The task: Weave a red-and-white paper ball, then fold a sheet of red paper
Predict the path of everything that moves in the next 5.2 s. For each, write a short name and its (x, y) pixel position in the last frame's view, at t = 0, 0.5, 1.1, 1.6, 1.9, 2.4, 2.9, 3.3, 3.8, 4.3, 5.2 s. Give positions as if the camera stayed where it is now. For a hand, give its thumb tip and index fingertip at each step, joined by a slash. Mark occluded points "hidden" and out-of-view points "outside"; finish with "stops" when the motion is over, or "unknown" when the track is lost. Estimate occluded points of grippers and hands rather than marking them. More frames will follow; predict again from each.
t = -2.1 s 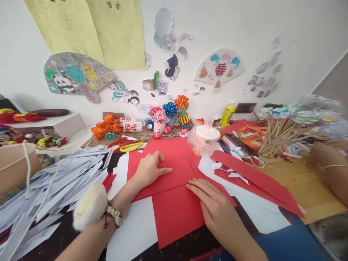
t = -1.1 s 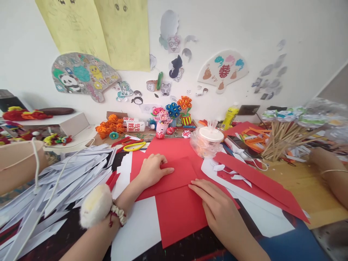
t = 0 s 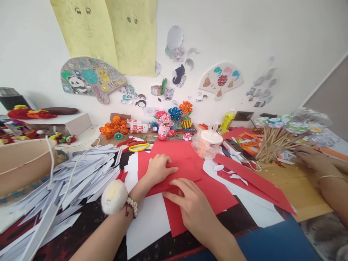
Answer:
right hand: (184, 198)/(163, 193) (213, 186)/(207, 189) (201, 192)/(190, 180) (204, 184)/(195, 177) (209, 183)/(204, 174) (192, 189)/(182, 182) (177, 192)/(173, 188) (164, 198)/(156, 195) (151, 203)/(145, 198) (145, 206)/(142, 199) (140, 211)/(141, 205)

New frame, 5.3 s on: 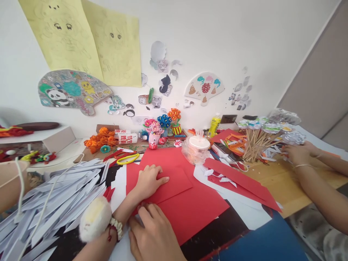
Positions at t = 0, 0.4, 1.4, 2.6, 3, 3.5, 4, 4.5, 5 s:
left hand: (167, 177)/(161, 177) (167, 177)/(161, 177) (167, 178)/(161, 178) (168, 178)/(162, 179) (167, 177)/(160, 179) (167, 177)/(161, 178) (167, 177)/(161, 178) (166, 177)/(162, 173) (167, 197)/(166, 198)
right hand: (130, 229)/(130, 223) (132, 222)/(132, 224) (139, 227)/(139, 229) (192, 199)/(183, 192) (194, 198)/(186, 190) (199, 196)/(191, 188) (202, 195)/(193, 188) (195, 193)/(186, 190) (174, 184)/(180, 187)

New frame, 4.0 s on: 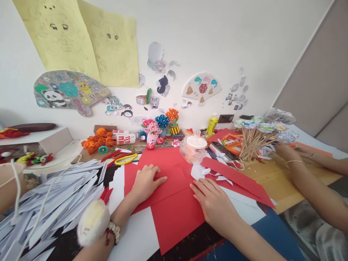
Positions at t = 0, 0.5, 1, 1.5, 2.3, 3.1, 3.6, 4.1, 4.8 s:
left hand: (165, 176)/(159, 178) (164, 177)/(160, 173) (164, 197)/(164, 198) (156, 194)/(161, 205) (168, 201)/(163, 210) (160, 207)/(154, 214) (140, 219)/(130, 225) (116, 230)/(109, 237) (151, 225)/(157, 207)
right hand: (199, 194)/(191, 188) (192, 192)/(183, 189) (171, 184)/(177, 187) (172, 190)/(170, 192) (175, 192)/(177, 193) (175, 192)/(176, 194) (174, 193)/(177, 194) (174, 194)/(177, 195) (163, 207)/(175, 207)

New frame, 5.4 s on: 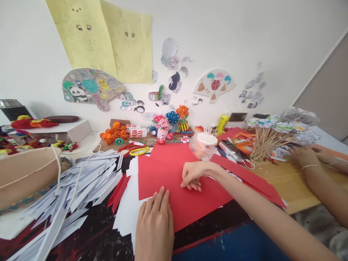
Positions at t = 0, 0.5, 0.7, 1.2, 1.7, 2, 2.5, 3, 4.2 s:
folded red paper sheet: (168, 175) (168, 174) (168, 174) (168, 173) (171, 174) (166, 166) (168, 162) (168, 159) (170, 156)
left hand: (164, 208)/(168, 192) (164, 207)/(168, 192) (164, 206)/(168, 192) (164, 206)/(168, 192) (165, 192)/(170, 188) (172, 184)/(171, 185) (159, 164)/(162, 170) unknown
right hand: (180, 190)/(190, 190) (188, 188)/(197, 189) (193, 187)/(202, 187) (198, 184)/(210, 184) (176, 169)/(178, 174) (171, 165)/(170, 170) (173, 164)/(173, 161) (175, 159)/(173, 161) (178, 168)/(170, 167)

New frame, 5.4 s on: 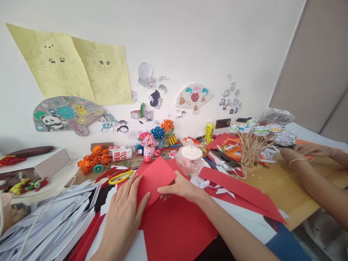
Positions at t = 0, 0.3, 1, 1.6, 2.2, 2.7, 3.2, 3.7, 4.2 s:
folded red paper sheet: (151, 185) (153, 182) (152, 182) (152, 182) (151, 181) (157, 191) (141, 162) (153, 177) (151, 197)
left hand: (145, 194)/(142, 178) (150, 200)/(150, 187) (148, 205)/(152, 197) (149, 204)/(152, 199) (142, 195)/(147, 189) (150, 174)/(158, 170) (110, 155)/(110, 154) (124, 165)/(126, 167) (142, 178)/(145, 175)
right hand: (157, 192)/(159, 193) (158, 185)/(160, 190) (157, 185)/(161, 192) (157, 187)/(161, 192) (163, 170)/(165, 177) (165, 178)/(157, 173) (174, 161)/(174, 159) (171, 162)/(167, 168) (159, 181)/(172, 185)

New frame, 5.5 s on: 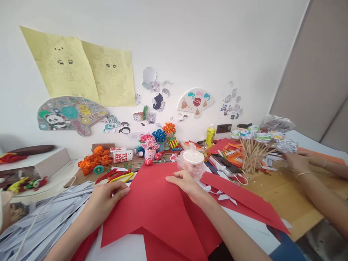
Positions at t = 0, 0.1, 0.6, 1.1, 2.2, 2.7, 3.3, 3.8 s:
folded red paper sheet: (152, 203) (151, 207) (151, 211) (152, 213) (153, 207) (151, 222) (137, 218) (138, 193)
left hand: (130, 188)/(126, 199) (130, 190)/(126, 201) (138, 193)/(141, 195) (147, 196)/(148, 201) (136, 189)/(137, 191) (147, 201)/(148, 209) (112, 187)/(115, 192) (109, 182)/(110, 188)
right hand: (165, 178)/(168, 185) (163, 182)/(163, 184) (160, 193)/(159, 195) (158, 194)/(157, 196) (166, 183)/(164, 186) (160, 203)/(158, 209) (170, 198)/(171, 203) (160, 195)/(155, 188)

